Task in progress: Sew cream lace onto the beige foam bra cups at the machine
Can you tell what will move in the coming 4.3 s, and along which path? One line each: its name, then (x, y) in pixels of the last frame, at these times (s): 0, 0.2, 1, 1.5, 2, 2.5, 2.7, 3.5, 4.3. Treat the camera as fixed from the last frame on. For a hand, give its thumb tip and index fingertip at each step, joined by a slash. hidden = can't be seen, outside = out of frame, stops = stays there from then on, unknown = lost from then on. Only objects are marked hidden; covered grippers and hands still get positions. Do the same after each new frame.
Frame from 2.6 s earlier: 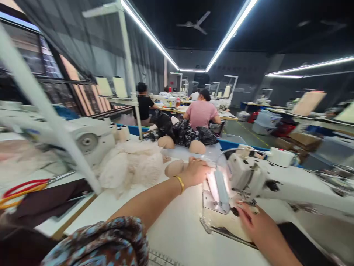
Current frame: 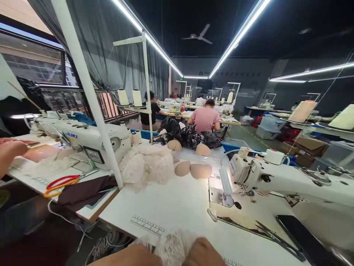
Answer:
lace-covered beige bra cup: (176, 248) (172, 257) outside outside hidden hidden hidden hidden hidden
cream lace piece: hidden hidden (167, 167) (168, 170) (189, 241) (186, 236) (185, 234) (208, 208) (203, 218)
black thread snips: (278, 239) (278, 239) (278, 239) (278, 239) (278, 239) (262, 218) (256, 220) (262, 229) (273, 230)

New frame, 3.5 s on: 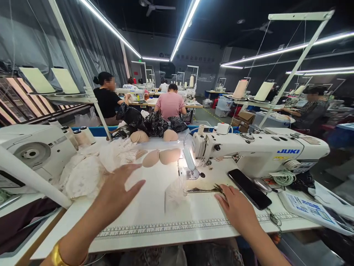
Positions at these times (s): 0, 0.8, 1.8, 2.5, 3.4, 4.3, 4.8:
cream lace piece: (176, 195) (172, 206) (171, 206) (165, 211) (172, 195) (171, 192) (185, 185)
beige foam bra cup: (151, 158) (151, 158) (151, 158) (151, 158) (159, 164) (172, 184) hidden
left hand: (153, 180)/(150, 166) (179, 197)/(179, 200) (176, 211)/(178, 205) (176, 185)/(171, 196) (165, 160)/(165, 158) (178, 181)/(175, 183) (186, 184)/(189, 189)
right hand: (226, 193)/(227, 189) (197, 199)/(188, 199) (186, 206)/(185, 212) (181, 189)/(186, 198) (187, 178)/(186, 188) (196, 183)/(192, 187) (201, 182)/(195, 187)

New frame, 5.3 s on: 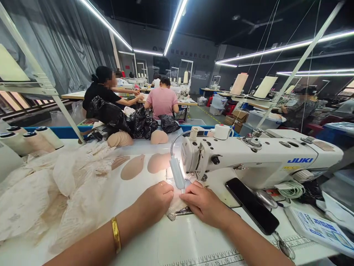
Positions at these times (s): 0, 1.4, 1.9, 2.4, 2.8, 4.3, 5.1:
cream lace piece: (176, 205) (177, 205) (177, 206) (176, 206) (176, 205) (168, 265) (171, 255)
beige foam bra cup: hidden hidden hidden hidden hidden outside (170, 263)
left hand: (175, 196)/(174, 208) (190, 188)/(192, 193) (191, 191)/(189, 197) (192, 189)/(189, 197) (191, 189)/(188, 197) outside/(182, 237) (167, 236)/(179, 223)
right hand: (198, 200)/(188, 202) (200, 195)/(192, 197) (201, 198)/(191, 199) (201, 197)/(191, 198) (200, 198)/(190, 199) (205, 233)/(192, 207) (194, 258)/(201, 216)

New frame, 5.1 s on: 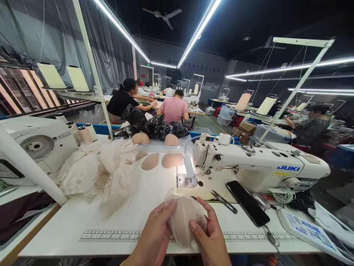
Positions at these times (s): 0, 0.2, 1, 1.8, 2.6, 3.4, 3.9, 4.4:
cream lace piece: (185, 216) (185, 216) (186, 215) (195, 208) (197, 207) (193, 199) (193, 191) (192, 186)
beige foam bra cup: (185, 220) (185, 220) (187, 218) (193, 197) (196, 195) (194, 191) (193, 185) (191, 180)
left hand: (185, 199)/(191, 197) (186, 199)/(193, 198) (193, 199)/(197, 199) (185, 199)/(189, 206) (188, 199)/(195, 206) unknown
right hand: (201, 219)/(206, 200) (202, 219)/(207, 201) (201, 223)/(207, 198) (208, 189)/(201, 195) (210, 188)/(201, 191) (211, 190)/(208, 198) (215, 185)/(207, 183) (214, 182)/(208, 180)

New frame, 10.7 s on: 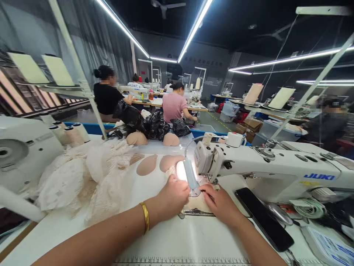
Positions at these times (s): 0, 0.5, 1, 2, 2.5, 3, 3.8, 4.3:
cream lace piece: hidden (95, 213) (146, 257) (153, 244) (160, 220) (159, 218) outside (178, 201)
beige foam bra cup: (147, 165) (147, 165) (147, 165) (147, 165) (145, 162) (149, 165) (164, 255) (176, 195)
left hand: (197, 200)/(196, 201) (114, 199)/(114, 198) (157, 240)/(165, 233) (160, 220)/(148, 233) (157, 169)/(157, 166) (161, 161)/(160, 168) outside/(210, 236) (174, 196)/(169, 206)
right hand: (215, 192)/(208, 192) (207, 208)/(204, 209) (172, 261)/(177, 205) (182, 223)/(183, 234) (186, 196)/(189, 205) (189, 191)/(187, 199) (191, 246)/(188, 249) (211, 204)/(198, 208)

